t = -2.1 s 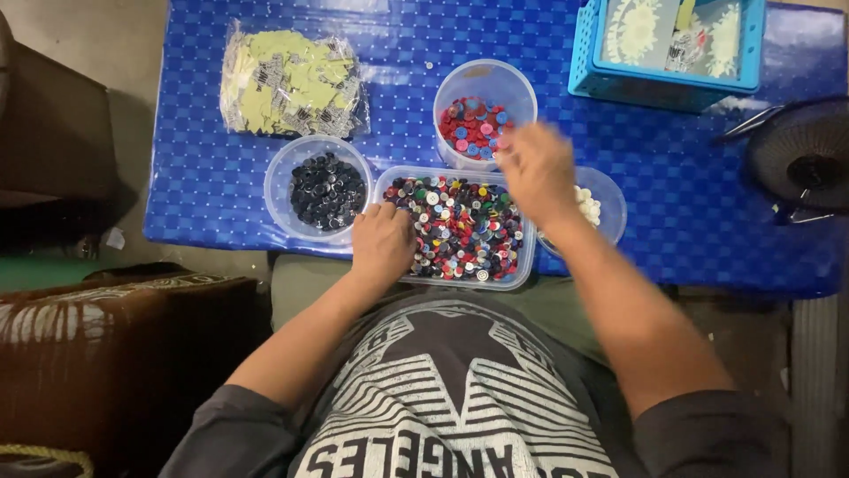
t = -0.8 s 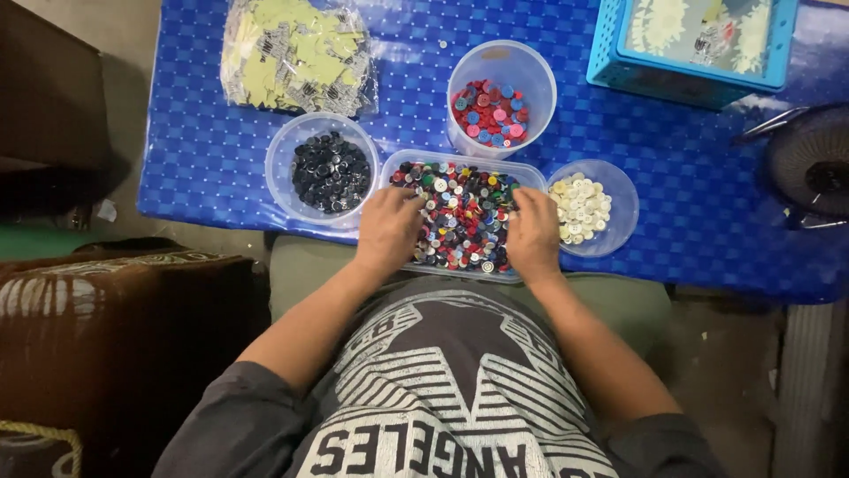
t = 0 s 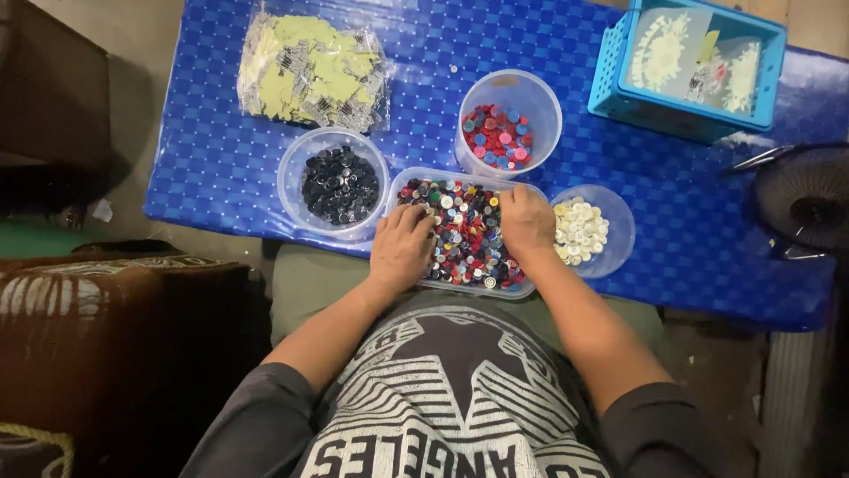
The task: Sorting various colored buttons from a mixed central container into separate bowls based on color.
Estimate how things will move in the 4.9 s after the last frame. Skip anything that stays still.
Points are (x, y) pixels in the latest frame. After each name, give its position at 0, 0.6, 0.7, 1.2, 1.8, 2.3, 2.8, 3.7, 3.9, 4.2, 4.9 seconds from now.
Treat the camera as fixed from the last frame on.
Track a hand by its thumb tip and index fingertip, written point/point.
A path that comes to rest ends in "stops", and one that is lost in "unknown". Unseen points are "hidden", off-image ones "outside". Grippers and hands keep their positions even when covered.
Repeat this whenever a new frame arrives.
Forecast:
left hand: (431, 238)/(433, 221) (433, 239)/(434, 220) (433, 239)/(435, 219) (444, 243)/(449, 222) (438, 219)/(447, 204) (434, 225)/(439, 214) (415, 210)/(420, 198) (444, 233)/(438, 222) (449, 249)/(443, 238) (438, 222)/(434, 214) (443, 191)/(439, 195)
right hand: (508, 198)/(510, 203) (494, 241)/(479, 229) (505, 235)/(491, 225) (517, 227)/(510, 223) (481, 248)/(473, 227) (506, 237)/(502, 230) (500, 234)/(507, 238) (519, 224)/(520, 225) (515, 231)/(509, 228) (512, 260)/(521, 255) (509, 254)/(514, 254)

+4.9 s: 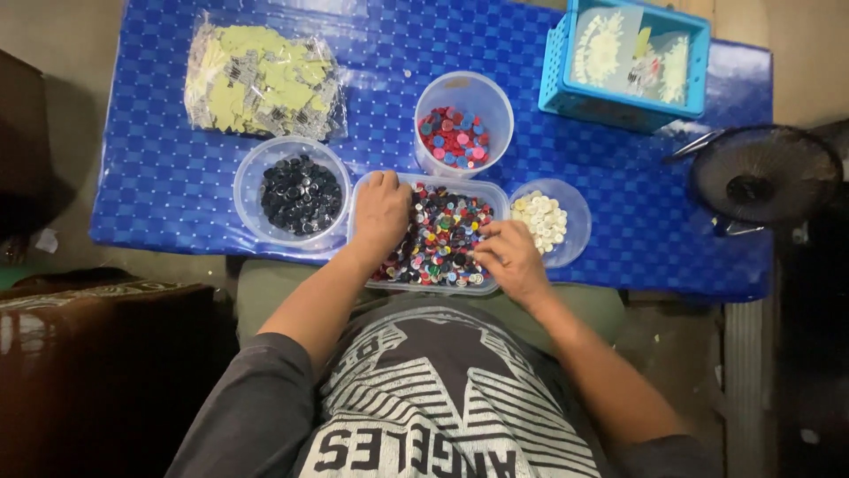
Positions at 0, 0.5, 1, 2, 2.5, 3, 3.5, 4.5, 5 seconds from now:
white button: (471, 252) (557, 221) hidden hidden hidden hidden hidden hidden hidden
left hand: (405, 194)/(401, 199) (394, 206)/(390, 205) (452, 201)/(460, 190) (384, 227)/(381, 223) (375, 221)/(376, 212) (417, 211)/(415, 203) (442, 205)/(439, 205) (381, 206)/(377, 200) (354, 229)/(351, 216)
right hand: (472, 252)/(477, 252) (555, 225)/(558, 217) (606, 210)/(605, 202) (467, 244)/(472, 245) (464, 237)/(467, 241) (467, 243)/(471, 234) (469, 244)/(474, 233) (464, 238)/(464, 232) (411, 206)/(413, 204)

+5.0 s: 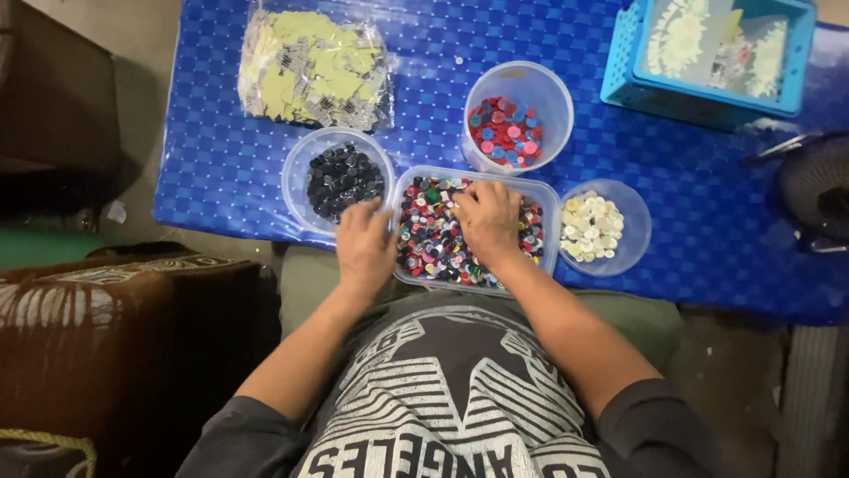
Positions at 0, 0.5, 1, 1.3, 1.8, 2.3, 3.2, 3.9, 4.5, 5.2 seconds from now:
left hand: (397, 227)/(394, 214) (432, 222)/(432, 215) (439, 230)/(436, 219) (437, 229)/(436, 220) (438, 229)/(437, 220) (438, 229)/(435, 221) (432, 221)/(431, 216) (446, 218)/(440, 218) (439, 212)/(439, 203) (437, 224)/(435, 212)
right hand: (455, 205)/(458, 203) (474, 210)/(480, 209) (508, 224)/(507, 216) (479, 229)/(486, 223) (498, 226)/(499, 229) (484, 222)/(487, 216) (623, 228)/(622, 232) (514, 245)/(519, 240) (496, 233)/(499, 225) (488, 227)/(491, 230)

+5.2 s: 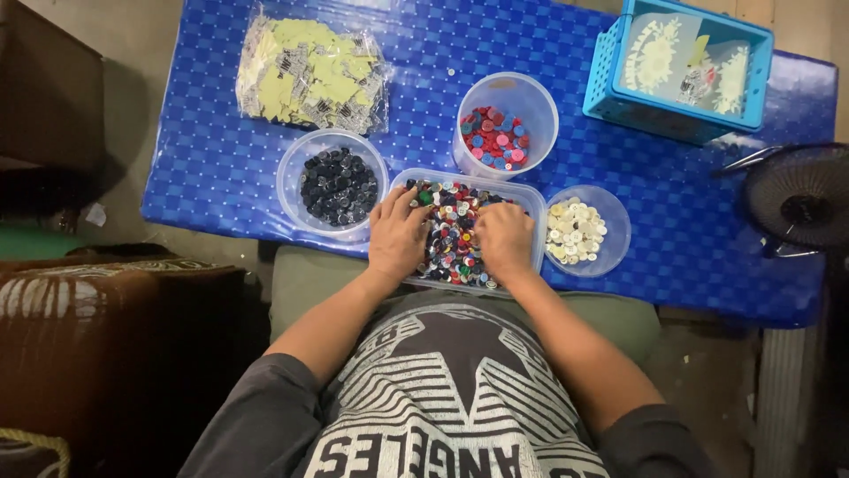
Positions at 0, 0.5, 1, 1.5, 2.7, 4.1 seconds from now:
left hand: (428, 223)/(427, 211) (429, 223)/(427, 212) (418, 214)/(420, 210) (432, 221)/(422, 224) (436, 234)/(432, 235) (431, 225)/(434, 217)
right hand: (477, 228)/(480, 231) (508, 226)/(504, 219) (452, 181)/(446, 162) (510, 235)/(508, 225) (502, 235)/(505, 227) (581, 233)/(584, 233)

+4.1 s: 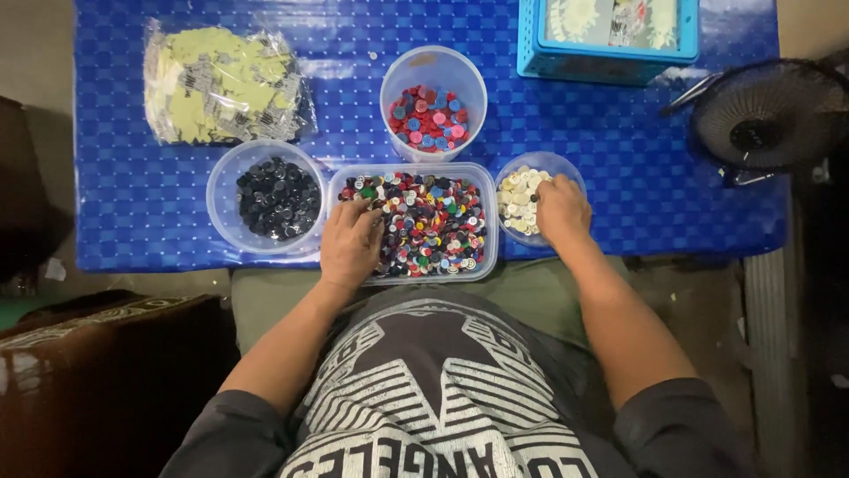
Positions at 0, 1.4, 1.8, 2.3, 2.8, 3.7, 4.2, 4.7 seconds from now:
left hand: (378, 222)/(378, 214) (383, 227)/(380, 215) (381, 221)/(373, 231) (378, 222)/(376, 227) (381, 221)/(377, 226) (381, 220)/(377, 228) (371, 221)/(374, 210) (370, 224)/(372, 211)
right hand: (539, 200)/(543, 199) (434, 231)/(439, 221) (441, 225)/(444, 223) (445, 223)/(448, 222) (458, 217)/(455, 206) (451, 234)/(445, 224) stops

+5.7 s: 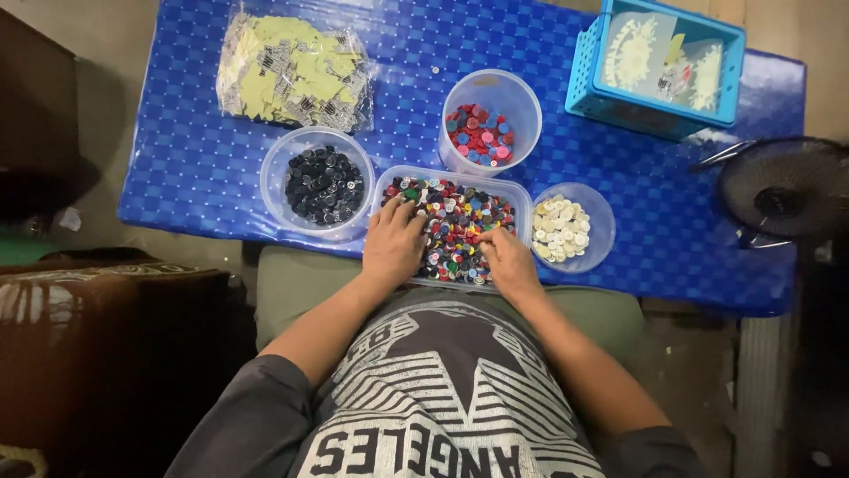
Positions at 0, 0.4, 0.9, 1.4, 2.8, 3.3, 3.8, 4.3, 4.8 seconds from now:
small pink button: hidden hidden (479, 237) (506, 103) hidden hidden hidden hidden hidden
left hand: (423, 237)/(423, 219) (423, 238)/(420, 220) (421, 232)/(421, 221) (422, 230)/(421, 218) (424, 231)/(422, 219) (419, 229)/(420, 214) (420, 217)/(413, 220) (347, 190)/(347, 188) (421, 231)/(416, 226)
right hand: (483, 244)/(479, 240) (476, 252)/(480, 244) (482, 239)/(476, 237) (526, 157)/(543, 125) (492, 206)/(495, 217) (495, 218)/(496, 209) (482, 236)/(492, 222) stops

